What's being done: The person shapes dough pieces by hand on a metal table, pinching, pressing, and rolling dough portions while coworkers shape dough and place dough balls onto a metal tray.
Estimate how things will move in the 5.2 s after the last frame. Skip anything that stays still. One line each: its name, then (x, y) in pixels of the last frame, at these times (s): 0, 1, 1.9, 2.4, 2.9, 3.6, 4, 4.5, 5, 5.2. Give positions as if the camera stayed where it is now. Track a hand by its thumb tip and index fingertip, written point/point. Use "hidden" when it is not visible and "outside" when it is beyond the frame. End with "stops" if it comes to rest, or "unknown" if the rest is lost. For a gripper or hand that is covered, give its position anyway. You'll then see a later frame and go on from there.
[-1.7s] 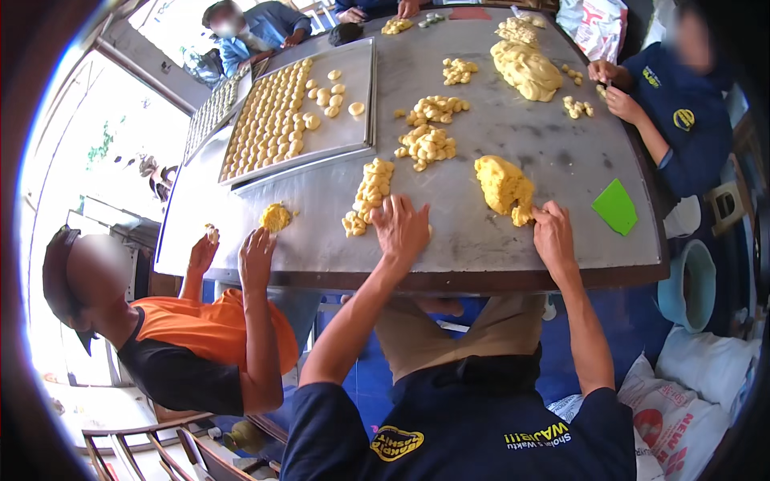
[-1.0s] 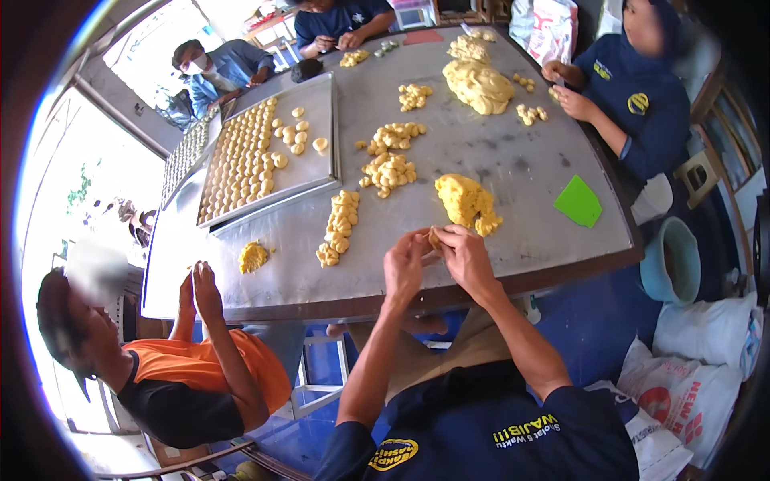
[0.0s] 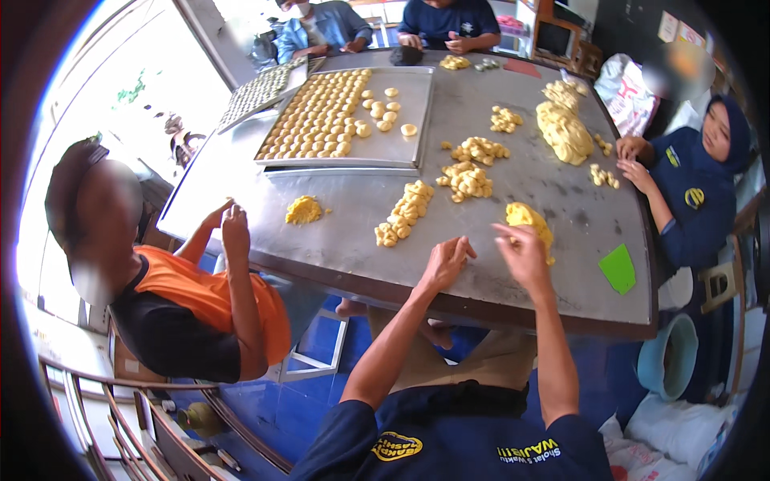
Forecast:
small pale dough piece: hidden (431, 245) (366, 235) hidden hidden (421, 70) stops
left hand: (469, 239)/(469, 251) (431, 235)/(427, 229) (358, 196)/(345, 197) (365, 234)/(359, 222) (370, 181)/(369, 163) (386, 216)/(383, 215) (390, 215)/(391, 218) (393, 228)/(393, 224) (470, 261)/(456, 250) (480, 235)/(464, 230)
right hand: (500, 240)/(499, 222) (537, 269)/(543, 252) (540, 267)/(546, 250) (540, 268)/(548, 248) (539, 262)/(545, 243) (542, 258)/(544, 243) (548, 271)/(550, 252) (553, 265)/(553, 249) (542, 261)/(542, 247) (544, 265)/(543, 253)

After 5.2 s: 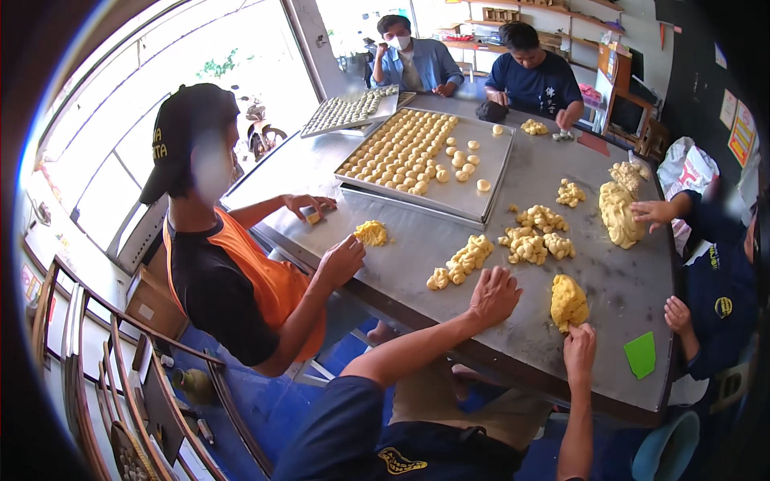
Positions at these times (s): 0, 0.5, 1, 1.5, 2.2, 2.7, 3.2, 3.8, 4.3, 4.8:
small pale dough piece: hidden (494, 320) (505, 318) (517, 315) (493, 313) hidden hidden hidden (481, 311) (480, 309)
left hand: (520, 297)/(507, 289) (518, 290)/(512, 278) (491, 316)/(493, 306) (506, 303)/(511, 306) (502, 318)/(502, 306) (504, 292)/(502, 297) (491, 292)/(489, 291) (496, 305)/(497, 300) (482, 303)/(480, 295) (493, 268)/(486, 265)
right hand: (571, 336)/(572, 324) (571, 351)/(572, 333) (576, 356)/(575, 337) (517, 321)/(519, 304) (495, 316)/(501, 296) (551, 314)/(563, 298) (521, 273)/(540, 239) (571, 335)/(586, 324) (571, 341)/(581, 331) (570, 338)/(578, 330)

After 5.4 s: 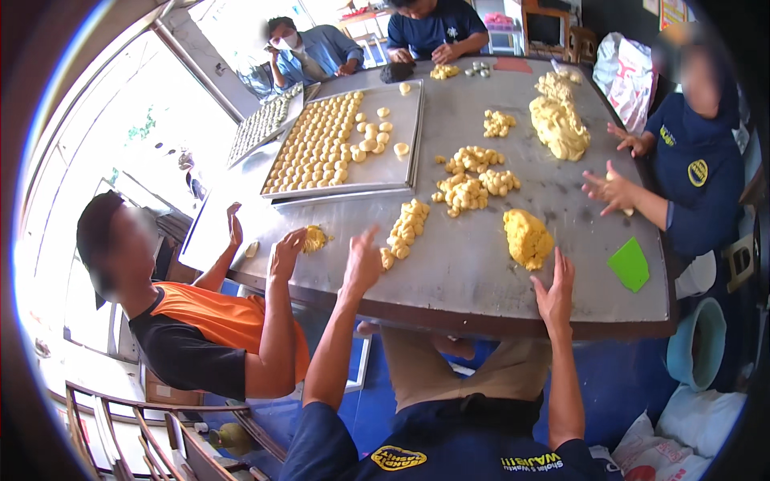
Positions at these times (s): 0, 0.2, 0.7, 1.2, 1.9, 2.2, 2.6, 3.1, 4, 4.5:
small pale dough piece: (385, 259) (399, 260) (395, 256) hidden hidden hidden hidden (461, 276) (497, 276) (479, 280)
left hand: (384, 246)/(377, 226) (392, 258)/(388, 246) (391, 240)/(387, 241) (408, 252)/(408, 246) (476, 246)/(466, 233) (476, 244)/(464, 234) (464, 258)/(451, 250) (456, 263)/(455, 262) (489, 267)/(492, 270) (487, 285)/(483, 276)
right hand: (538, 273)/(560, 245) (537, 268)/(559, 223) (541, 274)/(547, 254) (549, 278)/(553, 253) (560, 267)/(557, 248) (559, 277)/(560, 258) (560, 270)/(557, 265) (557, 287)/(556, 269) (502, 284)/(502, 263) (486, 291)/(482, 277)

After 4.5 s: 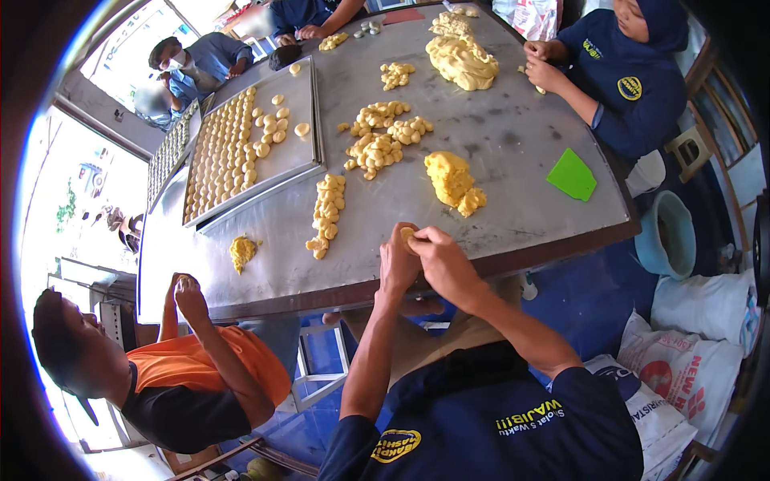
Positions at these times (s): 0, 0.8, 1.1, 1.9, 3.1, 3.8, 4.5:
small pale dough piece: (408, 237) (407, 239) (413, 240) hidden (386, 244) (388, 262) hidden
left hand: (419, 239)/(411, 231) (427, 234)/(411, 235) (430, 235)/(415, 234) (416, 225)/(419, 237) (387, 237)/(382, 231) (379, 250)/(375, 233) (330, 245)/(318, 234)
right hand: (418, 246)/(409, 233) (484, 204)/(478, 194) (436, 229)/(431, 216) (464, 210)/(456, 150) (473, 215)/(473, 192) (477, 215)/(477, 193) (475, 213)/(472, 187)

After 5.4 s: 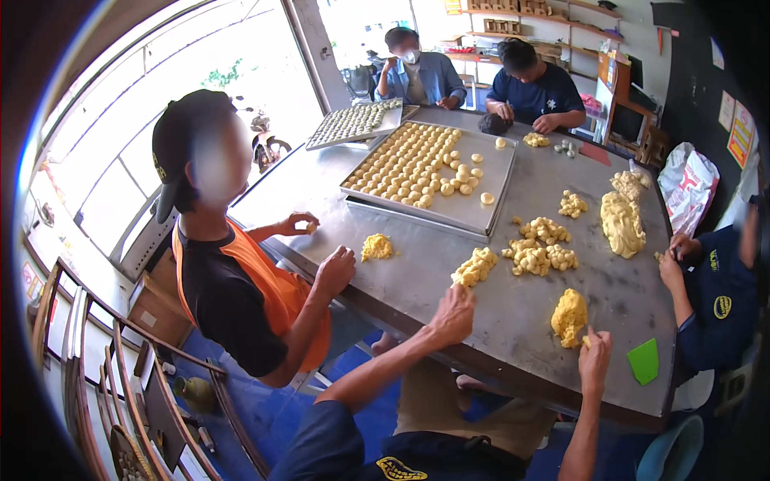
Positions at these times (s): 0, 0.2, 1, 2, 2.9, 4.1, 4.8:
small pale dough piece: hidden hidden (496, 326) (534, 333) (520, 341) (516, 338) (517, 333)
left hand: (468, 306)/(472, 294) (495, 326)/(493, 313) (521, 303)/(515, 290) (530, 321)/(533, 322) (524, 346)/(523, 336) (524, 345)/(520, 334) (511, 323)/(509, 334)
right hand: (585, 346)/(589, 325) (581, 350)/(587, 328) (587, 354)/(590, 336) (557, 354)/(561, 337) (523, 342)/(531, 319) (529, 341)/(531, 333) (558, 333)/(577, 318)

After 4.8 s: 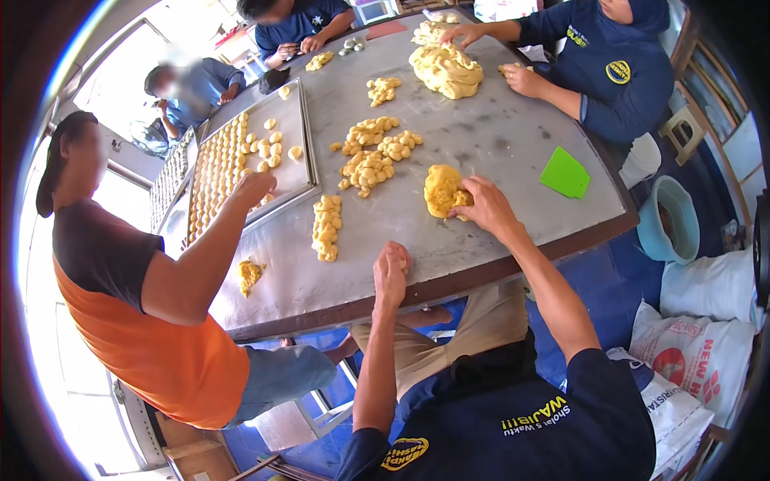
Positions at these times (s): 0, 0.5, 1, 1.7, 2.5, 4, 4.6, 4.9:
small pale dough piece: hidden hidden hidden (331, 250) (332, 251) hidden (390, 258) hidden
left hand: (399, 242)/(408, 252) (405, 246)/(403, 242) (380, 209)/(376, 217) (320, 231)/(311, 221) (318, 229)/(313, 225) (397, 244)/(384, 237) (407, 219)/(393, 207) (397, 226)/(384, 219)
right hand: (455, 214)/(463, 186) (481, 216)/(477, 192) (475, 222)/(475, 196) (477, 220)/(477, 193) (482, 208)/(474, 193) (498, 204)/(488, 190) (495, 213)/(488, 208) (508, 226)/(499, 203)

